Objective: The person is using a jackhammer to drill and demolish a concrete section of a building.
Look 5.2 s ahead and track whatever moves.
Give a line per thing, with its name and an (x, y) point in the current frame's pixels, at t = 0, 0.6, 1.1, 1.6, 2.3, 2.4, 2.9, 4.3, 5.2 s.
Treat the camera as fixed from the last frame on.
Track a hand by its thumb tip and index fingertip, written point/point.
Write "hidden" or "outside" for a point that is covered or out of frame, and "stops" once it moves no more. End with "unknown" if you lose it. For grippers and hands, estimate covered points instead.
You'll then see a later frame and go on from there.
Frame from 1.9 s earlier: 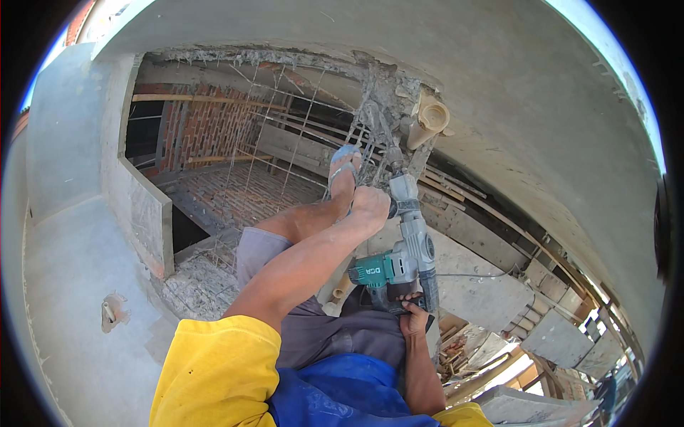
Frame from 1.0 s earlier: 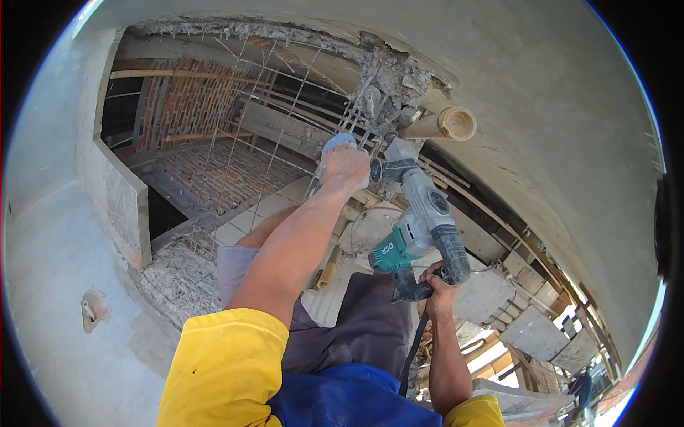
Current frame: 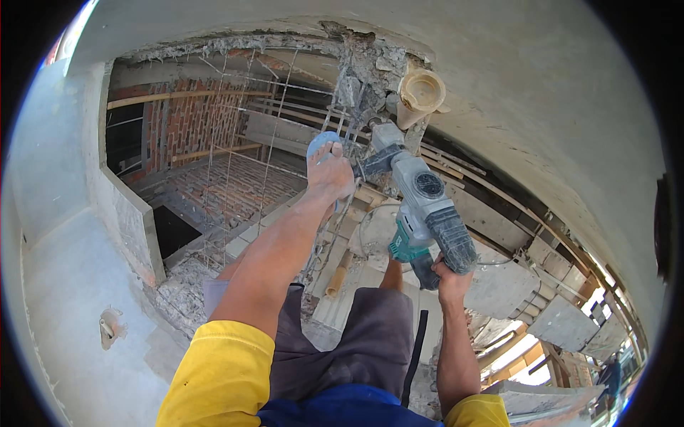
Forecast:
gray and teal electric jackhammer: (421, 201) (414, 204) (429, 198) (422, 260) (421, 228) (421, 235) (411, 235) (420, 227) (414, 227)
left hand: (346, 166)/(342, 152) (337, 164)/(336, 144) (367, 169)/(365, 163) (372, 208)/(371, 204) (360, 171)/(359, 169) (366, 178)/(365, 178) (378, 190)/(378, 191) (386, 187)/(387, 185) (382, 186)/(384, 183)
right hand: (440, 265)/(441, 259) (426, 266)/(428, 259) (451, 239)/(451, 234) (432, 319)/(438, 306) (424, 294)/(429, 284) (429, 290)/(433, 281) (414, 285)/(417, 276) (431, 275)/(432, 268) (420, 274)/(421, 268)

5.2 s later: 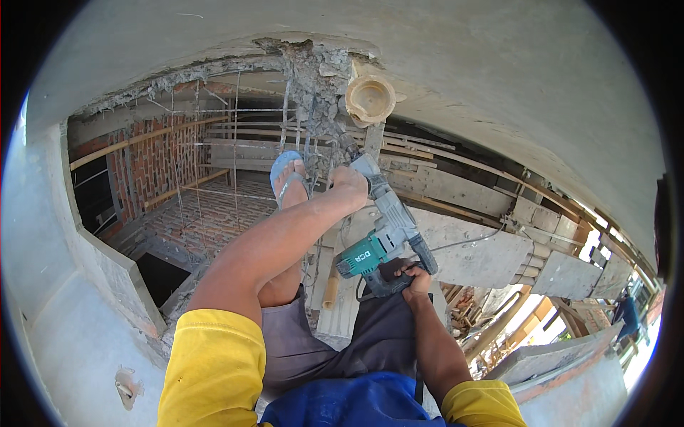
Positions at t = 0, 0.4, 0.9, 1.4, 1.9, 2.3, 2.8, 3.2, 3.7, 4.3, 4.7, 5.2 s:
gray and teal electric jackhammer: (390, 227) (388, 223) (386, 225) (379, 225) (385, 217) (392, 218) (397, 228) (394, 204) (378, 183) (391, 199) (389, 243) (410, 219)
left hand: (348, 195)/(349, 192) (344, 193)/(345, 190) (345, 193)/(347, 190) (355, 184)/(356, 179) (344, 200)/(343, 200) (341, 201)/(338, 198) (315, 200)/(315, 193) (312, 195)/(297, 168) (313, 193)/(297, 158) (313, 181)/(301, 171) (311, 203)/(311, 198) (315, 191)/(315, 180)
right hand: (407, 272)/(406, 265) (406, 269)/(405, 262) (405, 269)/(403, 262) (397, 268)/(395, 262) (404, 258)/(403, 251) (413, 263)/(415, 255) (418, 286)/(422, 278) (416, 274)/(415, 261) (396, 242)/(399, 212) (416, 249)/(418, 240) (409, 298)/(414, 292) (433, 281)/(437, 269)

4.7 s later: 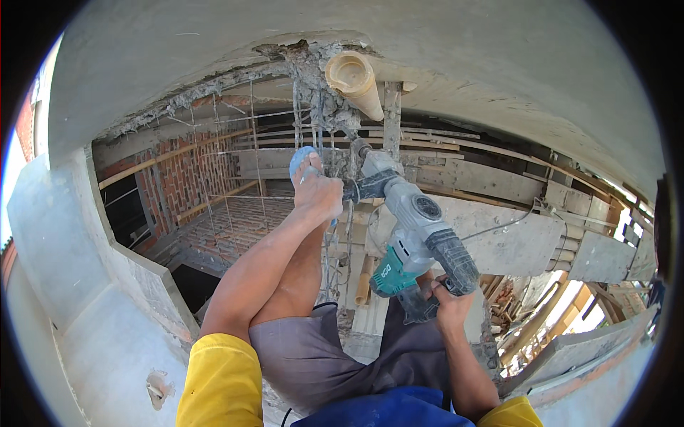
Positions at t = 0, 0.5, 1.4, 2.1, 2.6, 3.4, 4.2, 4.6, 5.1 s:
gray and teal electric jackhammer: (413, 226) (429, 197) (369, 167) (412, 256) (391, 247) (348, 247) (392, 230) (393, 248) (396, 238)
left hand: (332, 193)/(332, 189) (334, 181)/(335, 171) (334, 179)/(319, 153) (353, 215)/(352, 214) (353, 212)/(352, 208) (333, 213)/(332, 209) (347, 189)/(345, 185) (350, 211)/(349, 209) (345, 209)/(344, 206)
right hand: (437, 282)/(442, 276) (457, 259)/(460, 246) (385, 219)/(389, 192) (423, 307)/(432, 300) (394, 291)/(399, 286) (346, 287)/(349, 284) (392, 277)/(398, 270) (398, 295)/(402, 288) (407, 285)/(411, 277)

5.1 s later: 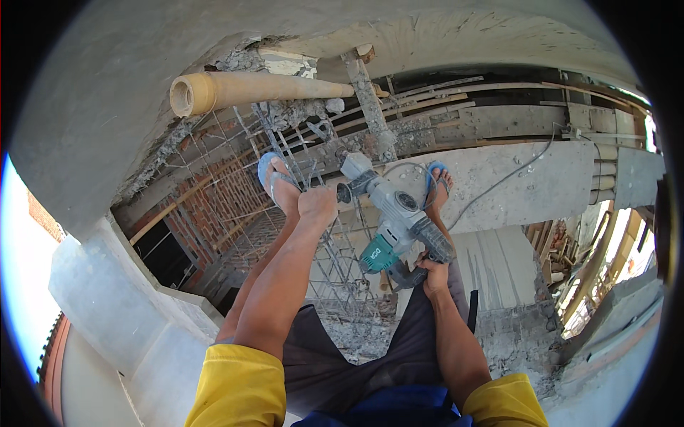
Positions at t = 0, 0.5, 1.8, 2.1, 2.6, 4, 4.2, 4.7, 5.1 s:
gray and teal electric jackhammer: (394, 217) (409, 218) (407, 192) (407, 188) (407, 182) (404, 176) (400, 170) (393, 179) (413, 204)
left hand: (329, 202)/(330, 198) (344, 196)/(345, 193) (343, 174)/(345, 174) (341, 168)/(343, 168) (336, 168)/(339, 167) (333, 163)/(334, 164) (332, 164)/(333, 164) (329, 160)/(330, 161) (341, 188)/(343, 189)
right hand: (422, 265)/(425, 255) (435, 269)/(438, 259) (446, 227)/(448, 219) (445, 227)/(447, 220) (442, 225)/(443, 216) (438, 220)/(439, 214) (436, 217)/(438, 210) (421, 225)/(423, 217) (443, 249)/(445, 243)

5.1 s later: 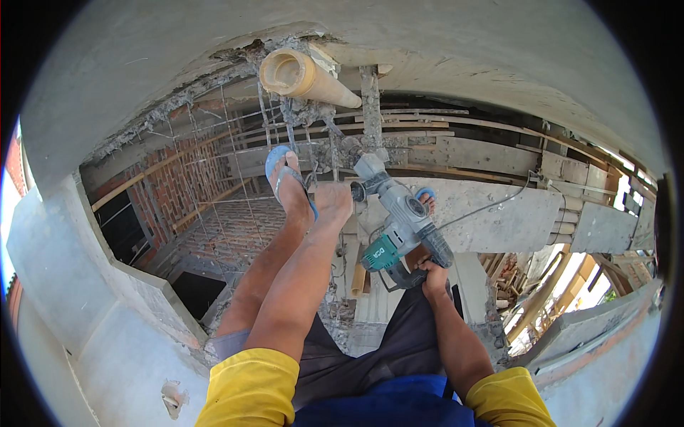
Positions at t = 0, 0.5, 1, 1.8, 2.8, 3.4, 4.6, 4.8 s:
gray and teal electric jackhammer: (403, 222) (394, 209) (383, 212) (386, 218) (390, 210) (389, 222) (406, 192) (399, 188)
left hand: (340, 195)/(340, 196) (336, 186)/(335, 187) (323, 192)/(322, 192) (334, 184)/(333, 184) (335, 177)/(334, 176) (335, 195)/(331, 193) (337, 176)/(336, 174) (331, 175)/(329, 172)
right hand: (421, 265)/(424, 260) (418, 254)/(421, 248) (408, 254)/(410, 248) (399, 261)/(402, 254) (400, 258)/(404, 249) (407, 273)/(409, 264) (431, 231)/(433, 224) (426, 230)/(427, 222)

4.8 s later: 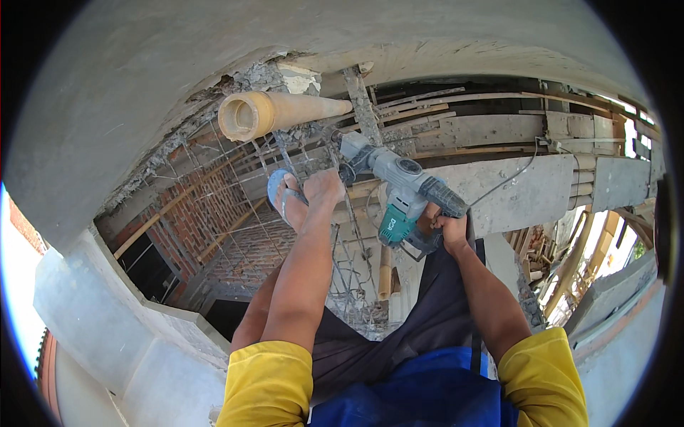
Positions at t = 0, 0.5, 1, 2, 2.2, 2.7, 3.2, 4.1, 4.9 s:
gray and teal electric jackhammer: (403, 186) (400, 191) (397, 239) (393, 199) (401, 212) (396, 202) (392, 194) (402, 208) (373, 197)
left hand: (332, 186)/(331, 184) (328, 196)/(326, 189) (333, 219)/(332, 216) (331, 179)/(330, 178) (340, 192)/(339, 191) (335, 180)/(335, 180) (331, 177)/(332, 176) (344, 185)/(344, 184) (292, 189)/(288, 184)
right hand: (439, 223)/(438, 214) (432, 230)/(431, 225) (423, 283)/(425, 275) (422, 245)/(423, 235) (431, 256)/(433, 246) (424, 247)/(425, 237) (422, 234)/(424, 224) (433, 253)/(434, 244) (406, 257)/(405, 251)

